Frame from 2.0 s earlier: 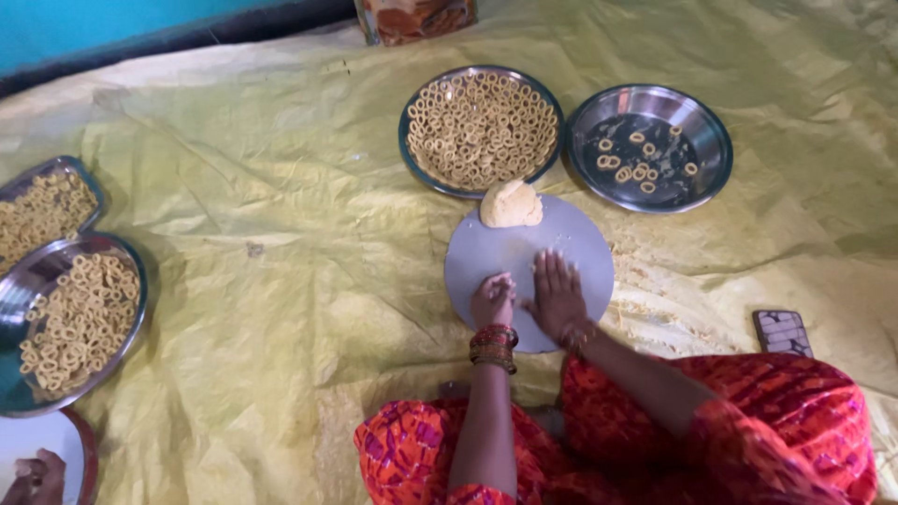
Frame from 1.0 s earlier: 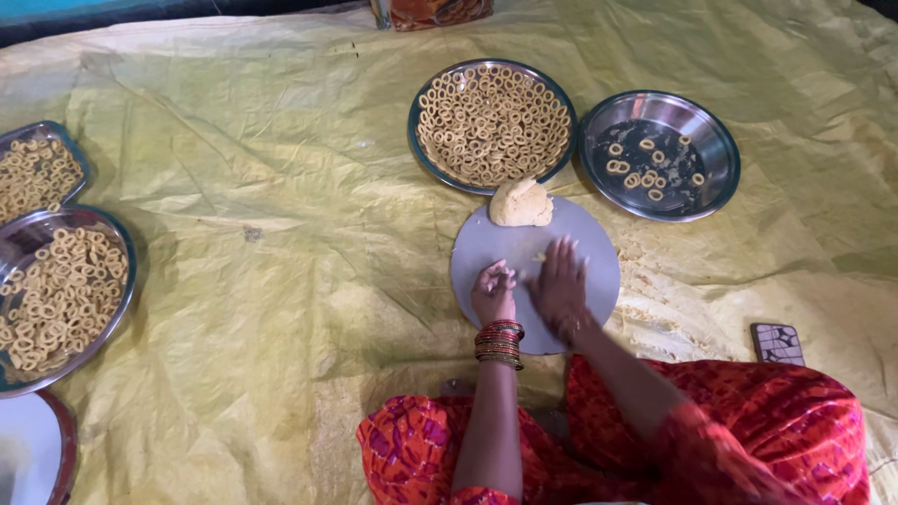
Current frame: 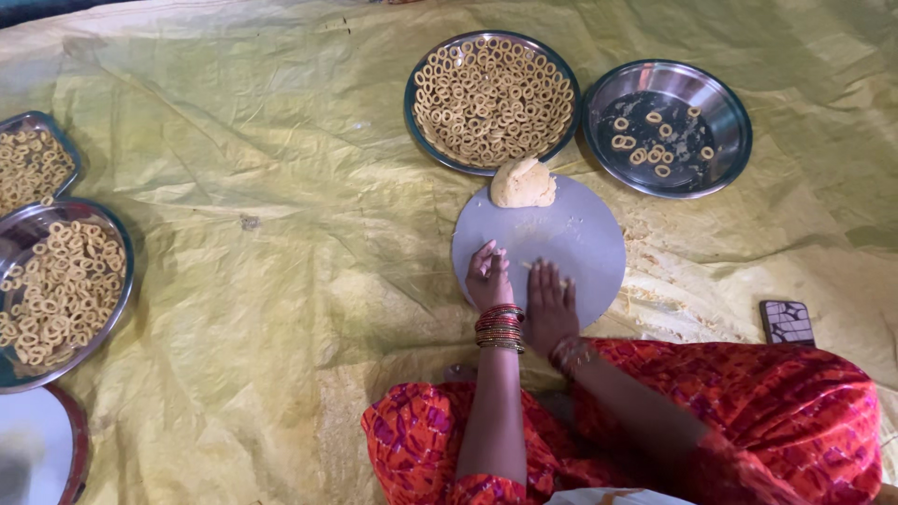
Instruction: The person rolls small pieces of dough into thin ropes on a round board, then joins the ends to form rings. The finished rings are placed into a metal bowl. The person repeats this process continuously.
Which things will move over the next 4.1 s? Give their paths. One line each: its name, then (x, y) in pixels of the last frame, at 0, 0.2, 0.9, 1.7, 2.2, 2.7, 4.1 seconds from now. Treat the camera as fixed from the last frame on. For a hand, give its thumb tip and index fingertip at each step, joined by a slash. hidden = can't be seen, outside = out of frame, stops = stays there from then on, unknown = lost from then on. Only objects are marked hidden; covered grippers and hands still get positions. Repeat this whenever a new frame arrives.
thin dough rope: (535, 267) (544, 238) (542, 234) (545, 270) (553, 241) (557, 243) (551, 250)
left hand: (499, 252)/(495, 244) (498, 251)/(494, 243) (497, 251)/(493, 244) (461, 240)/(456, 222) (470, 252)/(463, 242) (480, 251)/(478, 244) (477, 246)/(479, 245)
right hand: (523, 306)/(538, 261) (531, 239)/(568, 208) (529, 235)/(571, 206) (552, 285)/(565, 263) (533, 246)/(569, 210) (538, 253)/(573, 219) (500, 251)/(536, 216)

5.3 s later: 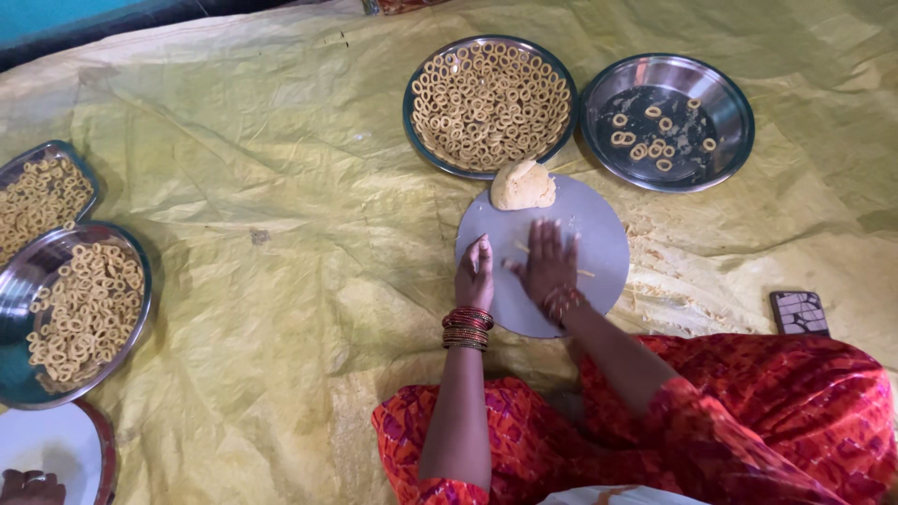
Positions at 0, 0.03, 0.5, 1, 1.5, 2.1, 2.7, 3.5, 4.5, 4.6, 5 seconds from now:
thin dough rope: (554, 261) (556, 258) (544, 285) (556, 261) (562, 240) (558, 247) (549, 266) (548, 269) (547, 258) (549, 258) (541, 285)
right hand: (508, 266)/(536, 223) (510, 256)/(541, 217) (499, 318)/(521, 267) (512, 288)/(549, 247) (522, 243)/(561, 211) (510, 251)/(543, 214) (489, 269)/(506, 226) (492, 291)/(514, 248) (523, 263)/(557, 225) (526, 258)/(564, 223) (518, 311)/(551, 269)

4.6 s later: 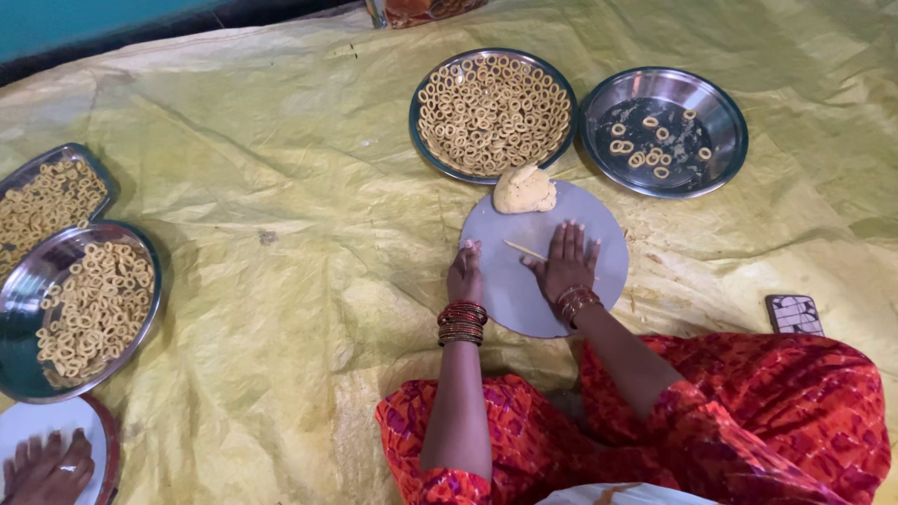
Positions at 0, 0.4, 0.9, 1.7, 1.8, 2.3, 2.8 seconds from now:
thin dough rope: (547, 260) (540, 286) (545, 275) (551, 261) (557, 248) (546, 288) (551, 273)
left hand: (468, 242)/(476, 245) (469, 243)/(478, 246) (493, 263)/(483, 251) (490, 267)/(490, 258) stops
right hand: (525, 260)/(561, 226) (518, 311)/(549, 270) (523, 313)/(559, 273) (530, 289)/(565, 252) (536, 262)/(573, 229) (533, 326)/(564, 284) (544, 294)/(579, 260)

